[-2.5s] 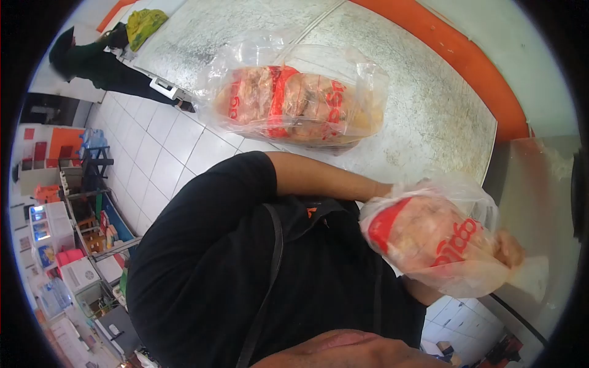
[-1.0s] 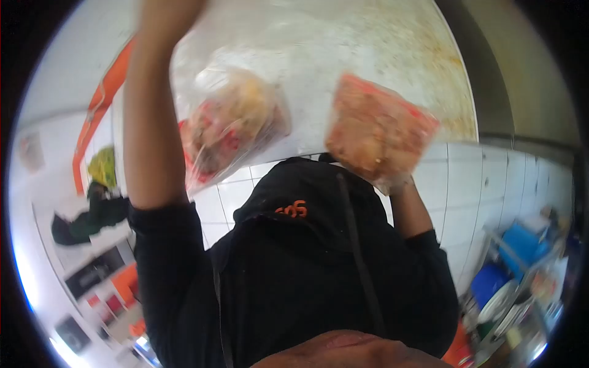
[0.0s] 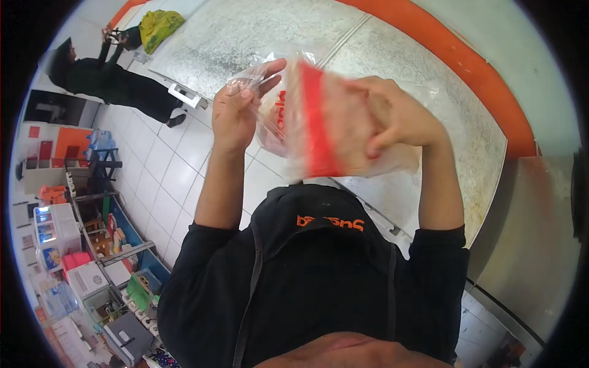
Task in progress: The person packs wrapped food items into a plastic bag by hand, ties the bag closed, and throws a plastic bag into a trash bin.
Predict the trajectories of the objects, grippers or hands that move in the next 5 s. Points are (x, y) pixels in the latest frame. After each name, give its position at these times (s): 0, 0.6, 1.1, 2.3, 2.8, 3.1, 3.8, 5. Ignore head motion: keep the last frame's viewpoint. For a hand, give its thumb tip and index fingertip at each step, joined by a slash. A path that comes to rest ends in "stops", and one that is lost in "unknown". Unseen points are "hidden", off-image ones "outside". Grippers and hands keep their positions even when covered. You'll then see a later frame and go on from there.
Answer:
sealed chicken pack with red label: (339, 124) (340, 131) (336, 121) (324, 116) (329, 121) (329, 121) (342, 115) (341, 121)
clear carrier bag of food packs: (274, 110) (334, 132) (351, 128) (334, 127) (343, 127) (338, 126) (337, 122) (321, 121)
left hand: (247, 79)/(271, 84) (220, 162)/(249, 121) (304, 149)/(306, 110) (254, 135)/(270, 61) (245, 133)/(261, 71) (267, 124)/(272, 68) (352, 146)/(358, 113) (325, 122)/(331, 93)
right hand: (368, 146)/(349, 89) (376, 99)/(379, 92) (404, 98)/(407, 101) (335, 134)/(339, 85) (408, 181)/(407, 151) (450, 137)/(454, 122) (407, 140)/(410, 133) (398, 122)/(393, 104)

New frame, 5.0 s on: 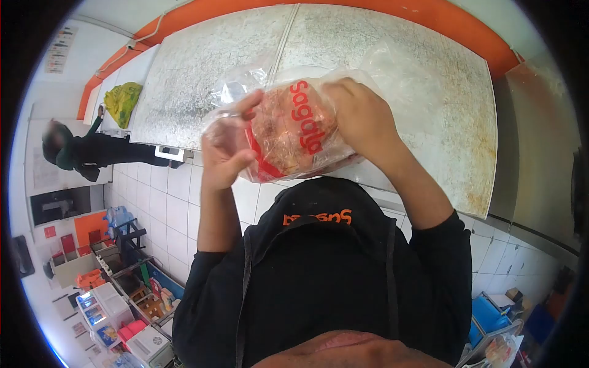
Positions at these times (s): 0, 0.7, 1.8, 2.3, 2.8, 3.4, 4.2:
sealed chicken pack with red label: (293, 127) (290, 115) (247, 72) hidden hidden hidden hidden
clear carrier bag of food packs: (294, 127) (302, 120) (249, 117) (222, 162) (255, 157) (235, 183) (273, 165)
left hand: (255, 148)/(251, 117) (301, 133)/(297, 116) outside (256, 54)/(276, 53) (256, 139)/(259, 111) (270, 131)/(260, 127) (260, 133)/(252, 135)
right hand: (342, 103)/(329, 88) (376, 88)/(378, 73) (235, 10)/outside (179, 118)/(165, 102) (267, 109)/(281, 84) (234, 131)/(239, 117) (233, 120)/(229, 101)

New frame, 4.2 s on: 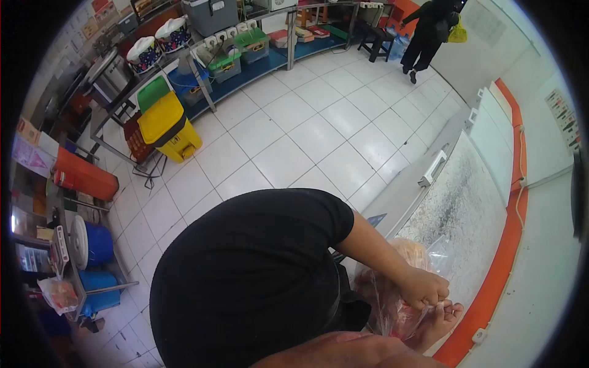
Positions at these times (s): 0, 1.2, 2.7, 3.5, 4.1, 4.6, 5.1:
sealed chicken pack with red label: hidden (393, 321) (427, 322) stops
clear carrier bag of food packs: (396, 294) (410, 324) (435, 339) (443, 334) (441, 335) (436, 333) (430, 346)
left hand: (420, 304)/(423, 298) (443, 305)/(432, 305) (434, 299)/(453, 290) (443, 306)/(455, 299) (435, 321)/(448, 312) (444, 311)/(448, 296) (440, 320)/(436, 317)
right hand: (442, 302)/(451, 304) (427, 310)/(432, 308) (381, 351)/(383, 356) (409, 349)/(396, 363) (412, 336)/(414, 339) (408, 336)/(414, 335) (438, 328)/(438, 329)

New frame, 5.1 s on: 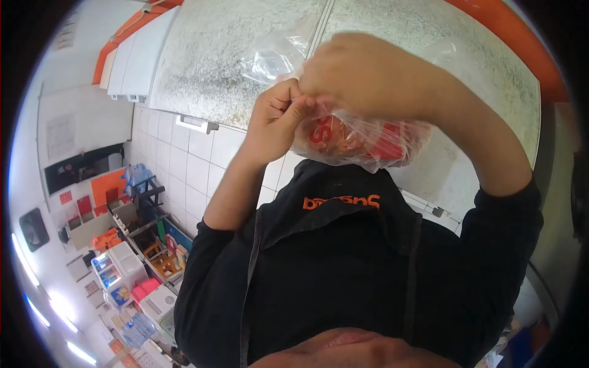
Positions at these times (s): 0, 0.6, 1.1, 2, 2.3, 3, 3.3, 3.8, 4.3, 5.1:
clear carrier bag of food packs: (359, 129) (345, 121) (341, 116) (331, 104) (333, 104) (346, 109) (344, 108) (347, 115) (347, 115) hidden
thin translucent plastic bag: (448, 60) (448, 60) (448, 60) (448, 60) (448, 60) (448, 60) (448, 60) (463, 116) (481, 254) (336, 343)
left hand: (311, 93)/(310, 107) (322, 105)/(307, 116) (311, 111)/(297, 124) (295, 119)/(283, 123) (303, 124)/(293, 124) (297, 114)/(289, 115) (287, 115)/(280, 106) (151, 264)/(132, 246) (170, 359)/outside outside
right hand: (325, 93)/(329, 86) (323, 93)/(321, 88) (323, 109)/(316, 100) (311, 123)/(310, 112) (320, 123)/(312, 112) (330, 116)/(325, 114) (336, 121)/(332, 115) (452, 134)/(464, 125) (446, 268)/(453, 268) (324, 340)/(325, 341)

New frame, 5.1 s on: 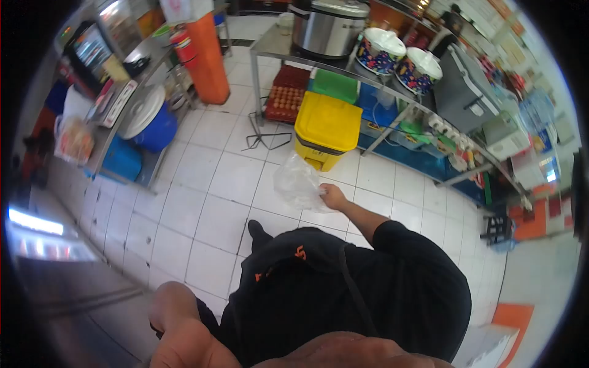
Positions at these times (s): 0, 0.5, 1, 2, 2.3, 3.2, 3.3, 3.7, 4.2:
thin translucent plastic bag: (299, 182) (349, 185) (345, 155) hidden hidden hidden hidden hidden hidden
left hand: outside (217, 44)/(221, 45) (217, 164)/(216, 168) (224, 43)/(225, 43) (245, 28)/(245, 28) (276, 4)/(275, 5) outside (316, 3)/(315, 3) (323, 10)/(324, 12)
right hand: (321, 193)/(319, 187) (356, 193)/(359, 193) (355, 153)/(358, 156) (256, 53)/(256, 52) (256, 18)/(256, 15) outside outside (330, 2)/(330, 1) (376, 2)/(377, 2)

